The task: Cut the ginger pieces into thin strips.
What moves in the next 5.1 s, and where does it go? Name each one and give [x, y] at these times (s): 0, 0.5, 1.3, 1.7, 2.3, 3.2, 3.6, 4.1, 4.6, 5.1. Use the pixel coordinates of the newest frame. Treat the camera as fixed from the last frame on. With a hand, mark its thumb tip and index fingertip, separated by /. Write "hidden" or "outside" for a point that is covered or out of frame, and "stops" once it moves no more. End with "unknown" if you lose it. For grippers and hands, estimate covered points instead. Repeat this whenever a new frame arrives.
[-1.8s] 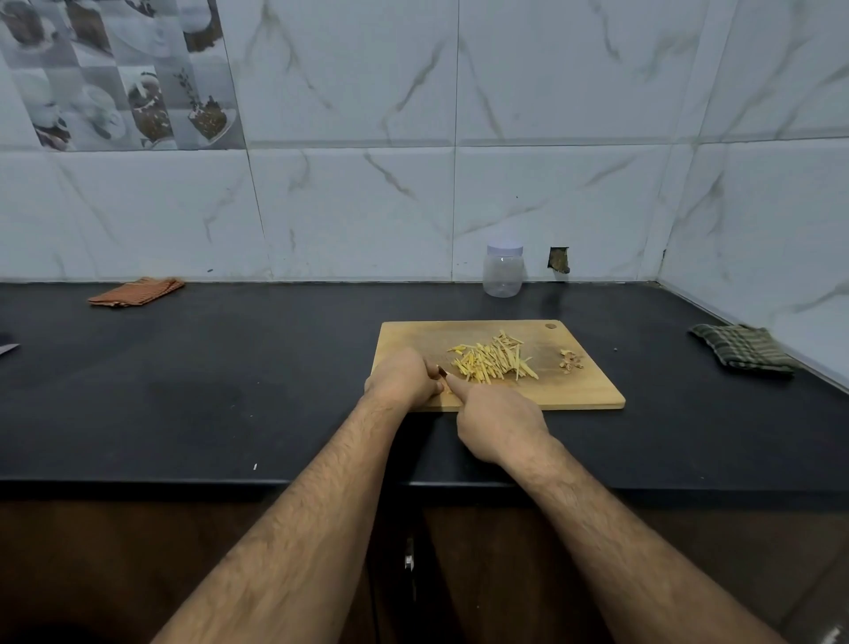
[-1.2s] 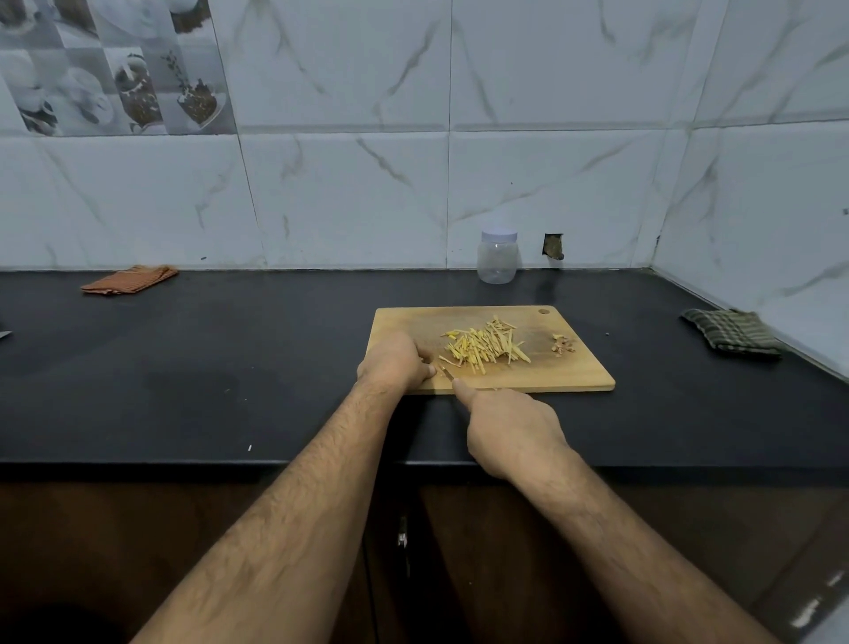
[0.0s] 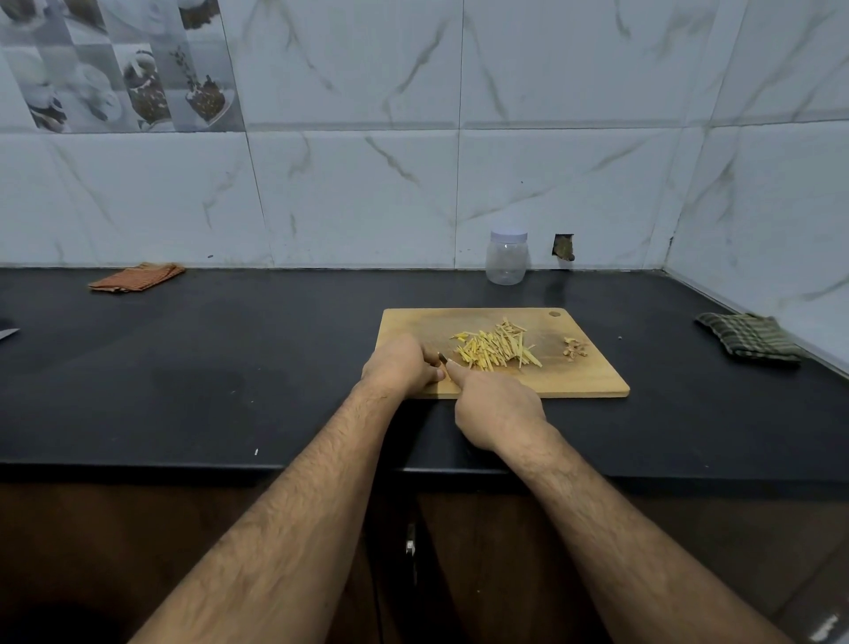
yellow-handled knife: [446, 361] [454, 379] [447, 362] [456, 358] [447, 360] [451, 363] [461, 358] [448, 357] [447, 353] [454, 359]
left hand: [444, 369]/[445, 360] [441, 368]/[441, 360] [443, 368]/[442, 359] [444, 368]/[439, 357] [443, 368]/[443, 358] [451, 362]/[429, 370] [444, 370]/[441, 364] stops
right hand: [473, 397]/[443, 351] [490, 417]/[454, 367] [472, 392]/[449, 350] [484, 392]/[458, 346] [475, 392]/[449, 347] [478, 397]/[451, 352] [490, 394]/[462, 348] [475, 390]/[445, 348] [471, 384]/[450, 341] [479, 391]/[454, 347]

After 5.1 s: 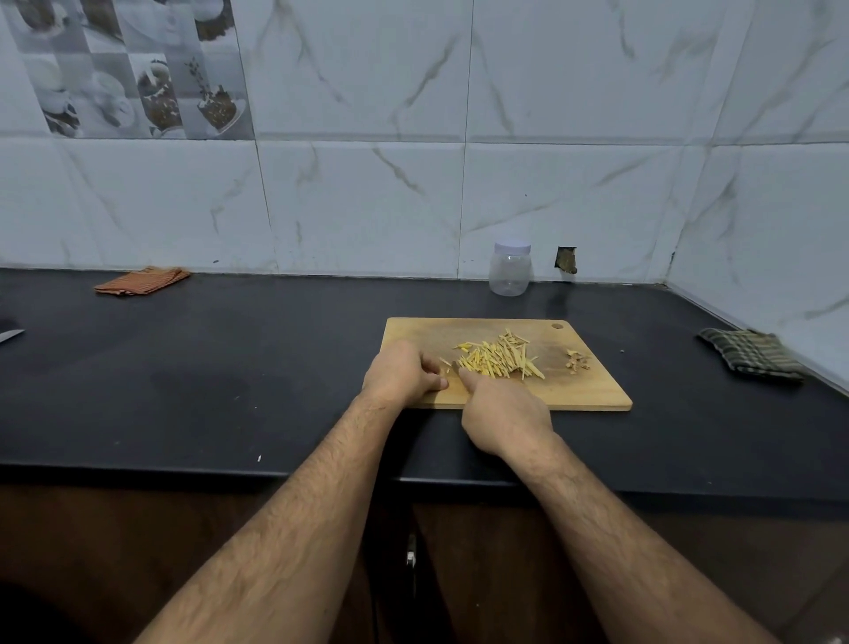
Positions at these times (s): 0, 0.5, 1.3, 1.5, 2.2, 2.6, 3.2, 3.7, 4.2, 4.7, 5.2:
yellow-handled knife: [458, 369] [446, 367] [444, 373] [451, 382] [445, 368] [442, 368] [451, 376] [450, 374] [445, 376] [452, 386] [453, 384]
right hand: [482, 402]/[458, 358] [470, 398]/[448, 355] [471, 411]/[439, 363] [480, 419]/[449, 369] [468, 404]/[445, 356] [465, 401]/[441, 357] [482, 415]/[451, 364] [475, 412]/[452, 362] [469, 415]/[444, 364] [483, 430]/[456, 374] [481, 430]/[455, 373]

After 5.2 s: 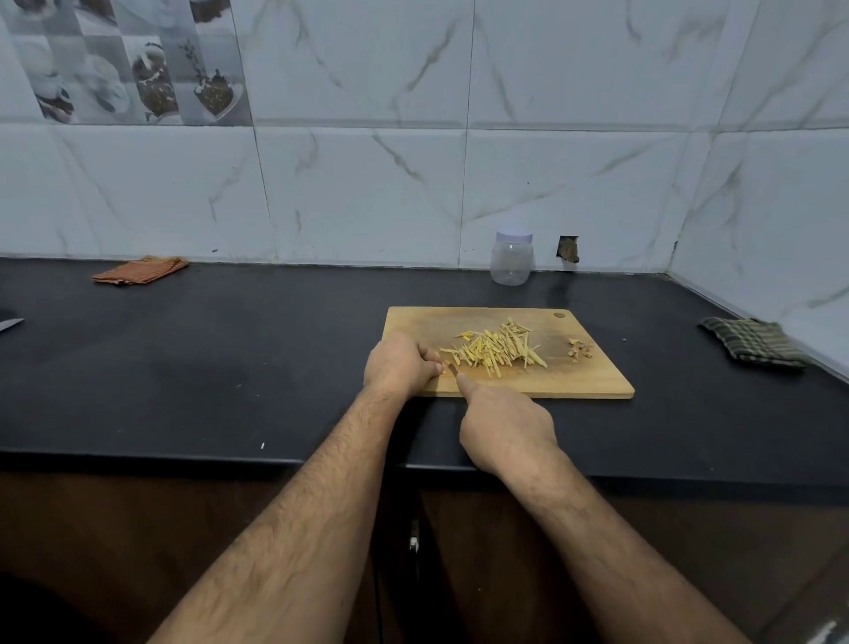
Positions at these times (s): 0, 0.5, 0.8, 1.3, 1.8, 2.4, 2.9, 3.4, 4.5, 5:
yellow-handled knife: [455, 372] [447, 365] [446, 365] [457, 368] [446, 367] [454, 376] [454, 350] [447, 363] [444, 370] [454, 369]
right hand: [484, 417]/[457, 361] [472, 403]/[450, 352] [474, 403]/[442, 352] [486, 408]/[458, 357] [472, 404]/[444, 353] [486, 422]/[457, 364] [478, 395]/[457, 340] [473, 403]/[448, 353] [472, 416]/[441, 359] [482, 411]/[455, 357]

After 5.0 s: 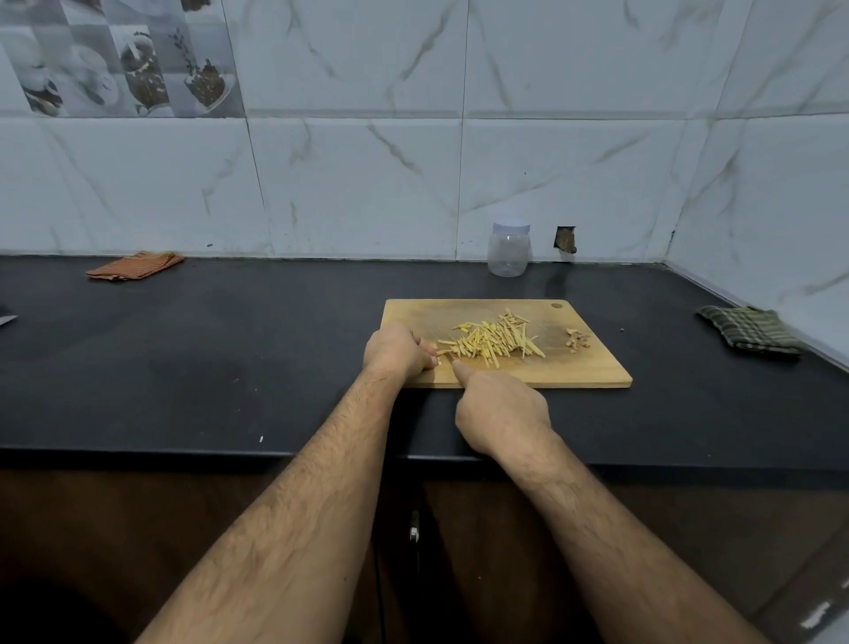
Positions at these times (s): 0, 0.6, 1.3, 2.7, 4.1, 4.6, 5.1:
left hand: [431, 358]/[430, 357] [432, 355]/[426, 353] [434, 356]/[422, 353] [432, 355]/[420, 354] [429, 355]/[414, 356] [416, 351]/[415, 360] [432, 337]/[430, 340]
right hand: [480, 401]/[453, 348] [467, 396]/[439, 345] [473, 397]/[451, 345] [468, 402]/[434, 348] [485, 416]/[449, 356] [458, 400]/[436, 351] [486, 384]/[463, 335]

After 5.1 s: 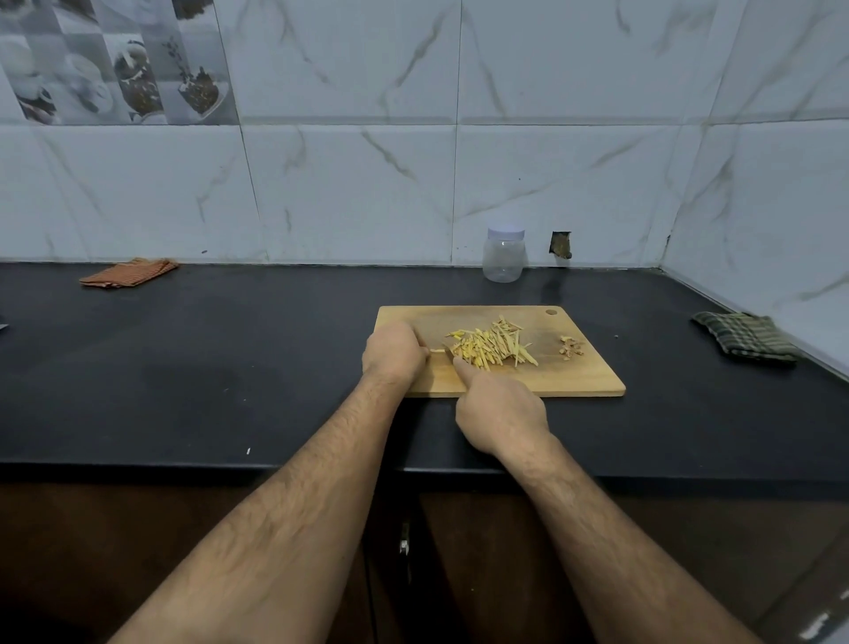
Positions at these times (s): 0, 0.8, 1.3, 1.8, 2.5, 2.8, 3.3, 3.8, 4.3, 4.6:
yellow-handled knife: [451, 356] [442, 363] [441, 371] [437, 362] [447, 366] [436, 368] [466, 377] [492, 356] [492, 372] [554, 348]
left hand: [424, 346]/[423, 348] [430, 361]/[427, 363] [431, 360]/[423, 357] [432, 362]/[414, 357] [429, 360]/[416, 358] [420, 358]/[414, 360] [419, 354]/[419, 361] [424, 354]/[429, 359] [435, 354]/[445, 344] [453, 339]/[454, 333]
right hand: [477, 394]/[455, 345] [465, 398]/[441, 352] [467, 415]/[438, 360] [463, 402]/[436, 352] [476, 406]/[448, 354] [461, 404]/[435, 357] [480, 398]/[445, 349] [514, 382]/[494, 358] [507, 380]/[487, 347] [563, 358]/[550, 338]

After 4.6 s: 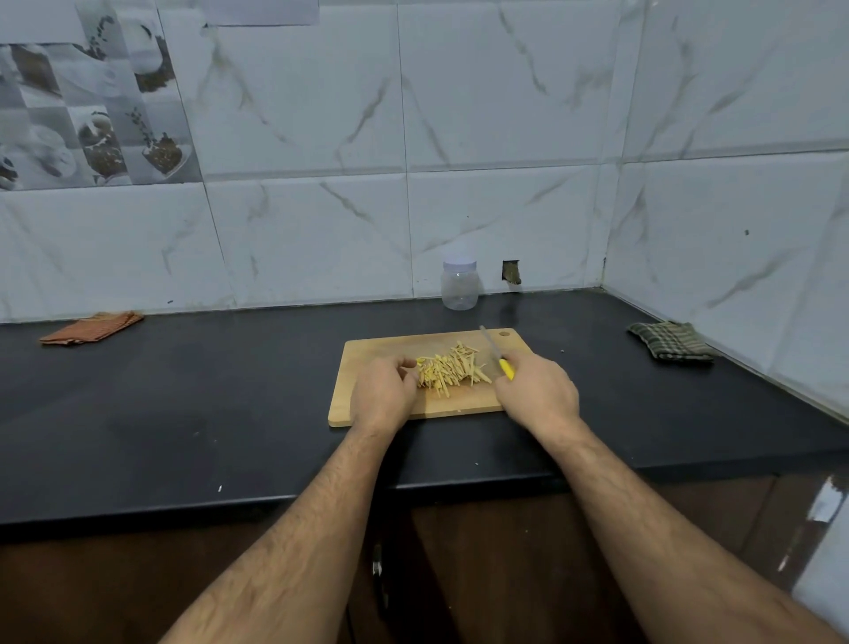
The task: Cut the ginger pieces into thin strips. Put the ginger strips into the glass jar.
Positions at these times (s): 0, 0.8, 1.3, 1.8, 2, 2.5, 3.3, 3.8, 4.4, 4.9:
yellow-handled knife: [504, 365] [535, 363] [509, 367] [514, 375] stops
clear jar: [460, 288] [460, 288] [460, 288] [460, 288] [460, 288] [460, 288] [453, 289] [392, 330] [368, 363] [368, 361]
pale lavender jar lid: [459, 264] [459, 264] [459, 264] [459, 264] [459, 264] [459, 264] [456, 261] [392, 284] [370, 321] [369, 320]
left hand: [411, 365]/[413, 360] [418, 367]/[415, 361] [414, 361]/[411, 359] [410, 343]/[409, 338] [417, 314]/[415, 309] [435, 253]/[438, 276] [438, 251]/[444, 268] [402, 285]/[393, 271] [391, 319]/[350, 307] [394, 332]/[364, 292]
right hand: [509, 373]/[498, 356] [545, 376]/[541, 375] [520, 375]/[518, 373] [488, 337]/[493, 322] [465, 310]/[477, 300] [470, 268]/[486, 269] [438, 288]/[458, 274] [377, 325]/[397, 303] [335, 360]/[382, 336] [338, 371]/[392, 330]

